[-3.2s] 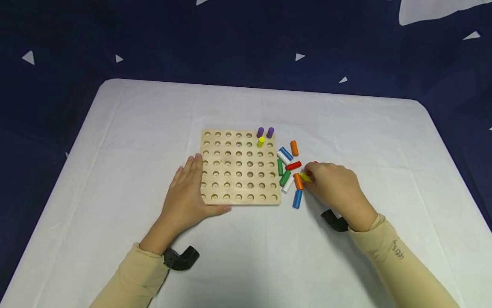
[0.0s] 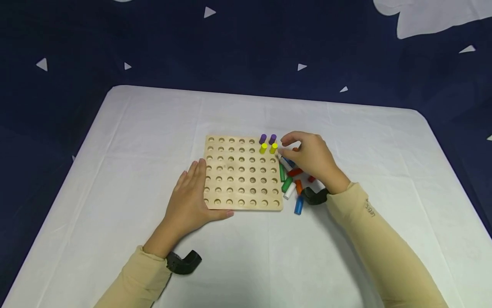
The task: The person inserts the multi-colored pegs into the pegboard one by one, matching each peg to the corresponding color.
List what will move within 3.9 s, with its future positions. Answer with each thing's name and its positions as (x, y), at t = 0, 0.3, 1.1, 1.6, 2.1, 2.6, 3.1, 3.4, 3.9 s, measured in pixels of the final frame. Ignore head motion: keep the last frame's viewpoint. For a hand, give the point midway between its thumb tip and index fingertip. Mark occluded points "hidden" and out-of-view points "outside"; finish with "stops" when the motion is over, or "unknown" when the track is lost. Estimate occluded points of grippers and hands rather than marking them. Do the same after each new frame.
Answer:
orange peg: (296, 155) (296, 155) (296, 153) (295, 155) (295, 154) (295, 146) (280, 151) (270, 156) (265, 156)
right hand: (281, 148) (301, 146) (297, 156) (296, 157) (295, 157) (294, 148) (277, 155) (268, 160) (264, 160)

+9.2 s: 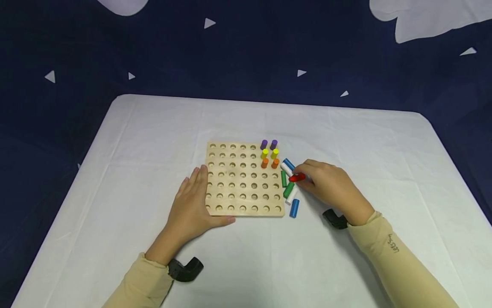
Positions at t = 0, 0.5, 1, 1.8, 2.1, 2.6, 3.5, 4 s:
red peg: (297, 177) (300, 180) (300, 175) (285, 166) (275, 169) (266, 171) stops
right hand: (297, 180) (300, 183) (299, 178) (284, 171) (273, 173) (265, 176) (321, 179) (316, 180)

